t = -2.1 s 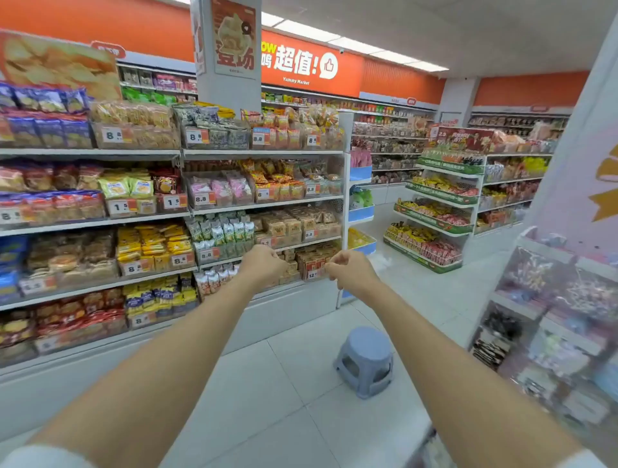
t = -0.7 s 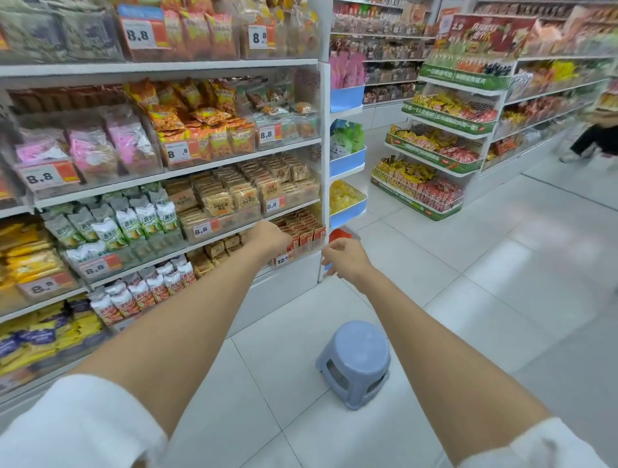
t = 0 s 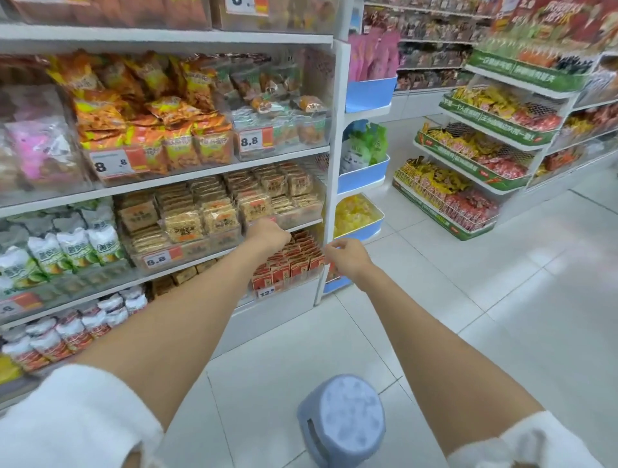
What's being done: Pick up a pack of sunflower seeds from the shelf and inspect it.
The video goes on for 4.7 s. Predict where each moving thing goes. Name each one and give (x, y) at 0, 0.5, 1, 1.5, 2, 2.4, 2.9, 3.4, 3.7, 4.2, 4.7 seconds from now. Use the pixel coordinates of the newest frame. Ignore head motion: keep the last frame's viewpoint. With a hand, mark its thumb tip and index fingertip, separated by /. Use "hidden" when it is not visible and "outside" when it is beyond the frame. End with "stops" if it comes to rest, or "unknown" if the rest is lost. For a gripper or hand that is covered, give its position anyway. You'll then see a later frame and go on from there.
red and tan sunflower seed pack: hidden (261, 285) (261, 285) (261, 285) (261, 285) (261, 285) (261, 285) (267, 267) (265, 266) (263, 261) (265, 259)
left hand: (284, 239)/(277, 241) (276, 195)/(273, 200) (270, 193)/(268, 207) (258, 245)/(260, 252) (247, 258)/(252, 264) (246, 262)/(252, 265) (249, 264)/(251, 267) (259, 250)/(260, 257) (252, 251)/(259, 254) (257, 255)/(260, 260) (262, 255)/(258, 253)
right hand: (332, 253)/(328, 260) (306, 199)/(304, 205) (291, 215)/(289, 215) (280, 249)/(279, 254) (270, 252)/(266, 254) (271, 261)/(267, 263) (261, 274)/(261, 274) (271, 254)/(268, 251) (264, 260)/(263, 258) (270, 269)/(264, 261) (271, 272)/(264, 252)

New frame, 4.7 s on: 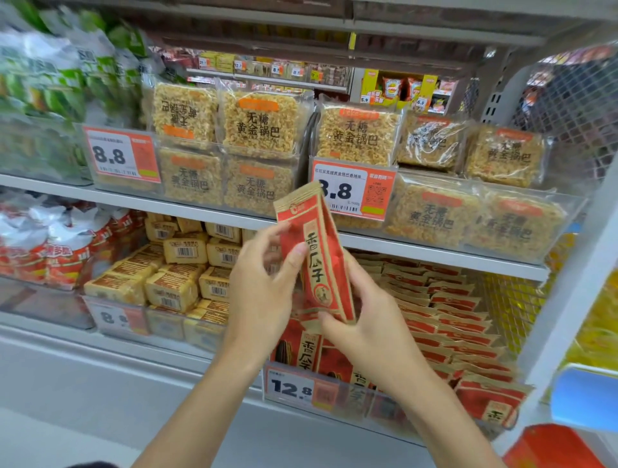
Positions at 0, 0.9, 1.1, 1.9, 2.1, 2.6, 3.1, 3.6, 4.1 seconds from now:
red and tan sunflower seed pack: (315, 259) (325, 290) (336, 294) (321, 296) (311, 294) (290, 314) (291, 338) (287, 357) (287, 357)
left hand: (305, 235)/(301, 230) (299, 251)/(316, 243) (312, 258)/(331, 249) (297, 255)/(300, 225) (288, 282)/(301, 271) (271, 307)/(282, 294) (279, 293)/(287, 294) (272, 275)/(275, 291) (279, 280)/(289, 286)
right hand: (315, 314)/(320, 236) (337, 292)/(333, 281) (355, 271)/(342, 280) (337, 268)/(326, 257) (322, 279)/(313, 262) (296, 301)/(291, 282) (307, 302)/(304, 291) (314, 298)/(308, 288) (303, 289)/(301, 293)

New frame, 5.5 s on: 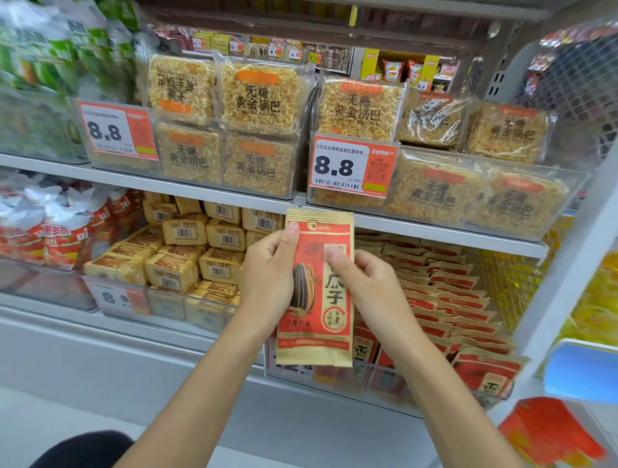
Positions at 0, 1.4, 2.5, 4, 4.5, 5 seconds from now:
red and tan sunflower seed pack: (317, 288) (295, 232) (309, 250) (302, 284) (294, 309) (297, 303)
left hand: (294, 223)/(311, 254) (299, 206)/(312, 211) (285, 220)/(307, 219) (290, 247)/(304, 234) (286, 295)/(292, 299) (292, 301)/(298, 298)
right hand: (330, 248)/(319, 268) (299, 278)/(302, 216) (305, 267)/(311, 251) (301, 272)/(300, 261) (307, 293)/(302, 294) (325, 269)/(313, 259)

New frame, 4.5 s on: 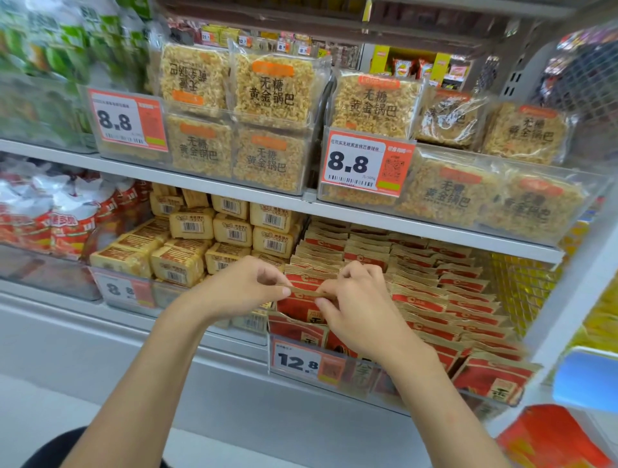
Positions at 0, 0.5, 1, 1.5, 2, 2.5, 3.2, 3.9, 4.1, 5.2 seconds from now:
red and tan sunflower seed pack: (303, 283) (303, 283) (309, 266) (327, 229) (330, 280) (327, 278) (333, 242) (327, 236) (325, 241) (338, 245)
left hand: (293, 293)/(299, 297) (299, 300)/(305, 296) (273, 239)/(288, 239) (307, 206)/(324, 220) (315, 220)/(325, 258) (305, 220)/(313, 261) (331, 220)/(306, 264) (306, 209)/(326, 206) (304, 215)/(319, 205) (332, 230)/(345, 210)
right hand: (314, 291)/(309, 293) (334, 267)/(321, 257) (329, 239)/(322, 240) (379, 197)/(372, 189) (354, 230)/(331, 251) (347, 235)/(323, 261) (329, 256)/(324, 241) (330, 249)/(358, 188) (321, 266)/(330, 216) (368, 222)/(374, 221)

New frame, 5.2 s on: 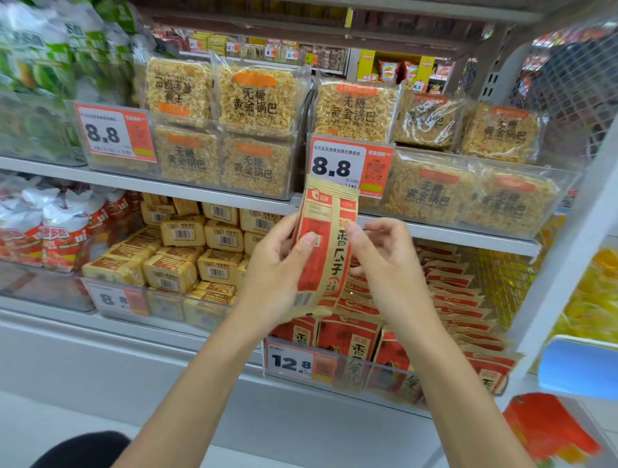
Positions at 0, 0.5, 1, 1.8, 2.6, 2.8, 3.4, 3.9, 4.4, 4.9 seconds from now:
red and tan sunflower seed pack: (323, 248) (331, 241) (327, 216) (305, 269) (300, 276) (300, 276) hidden hidden hidden hidden
red and tan sunflower seed pack: hidden hidden hidden hidden (303, 261) (303, 261) (306, 245) (316, 285) (316, 275) (314, 270)
left hand: (317, 233)/(328, 214) (340, 254)/(317, 214) (300, 219)/(304, 193) (292, 255)/(296, 234) (270, 255)/(277, 264) (262, 250)/(276, 259) (288, 209)/(317, 225) (319, 239)/(329, 259) (312, 231)/(329, 247) (304, 233)/(323, 253)
right hand: (349, 224)/(358, 223) (350, 222)/(316, 205) (337, 222)/(331, 203) (326, 254)/(324, 244) (325, 262)/(322, 255) (315, 271)/(313, 269) (349, 186)/(341, 189) (356, 215)/(348, 256) (335, 244)/(324, 267) (310, 272)/(312, 262)

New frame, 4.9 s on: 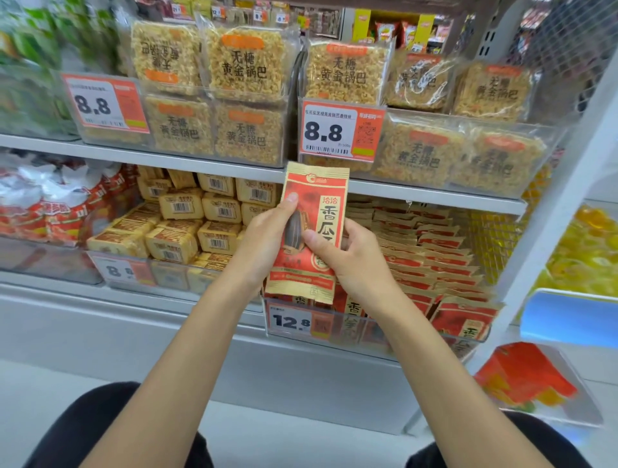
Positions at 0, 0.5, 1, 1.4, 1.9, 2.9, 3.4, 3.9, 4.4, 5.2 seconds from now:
red and tan sunflower seed pack: (309, 233) (308, 218) (282, 205) (299, 221) (302, 225) (321, 192) (311, 200) (300, 224) (296, 252) (294, 248)
left hand: (299, 197)/(317, 217) (298, 189)/(293, 233) (296, 180)/(315, 207) (283, 193)/(293, 189) (287, 202)/(302, 191) (302, 198)/(306, 175) (285, 196)/(291, 179) (283, 219)/(289, 206) (285, 235)/(289, 243) (278, 252)/(281, 251)
right hand: (305, 234)/(307, 225) (296, 239)/(305, 228) (297, 236)/(295, 201) (307, 235)/(315, 219) (323, 224)/(319, 238) (332, 209)/(325, 182) (319, 216)/(316, 193) (313, 213)/(313, 193) (305, 243)/(300, 244) (306, 258)/(309, 260)

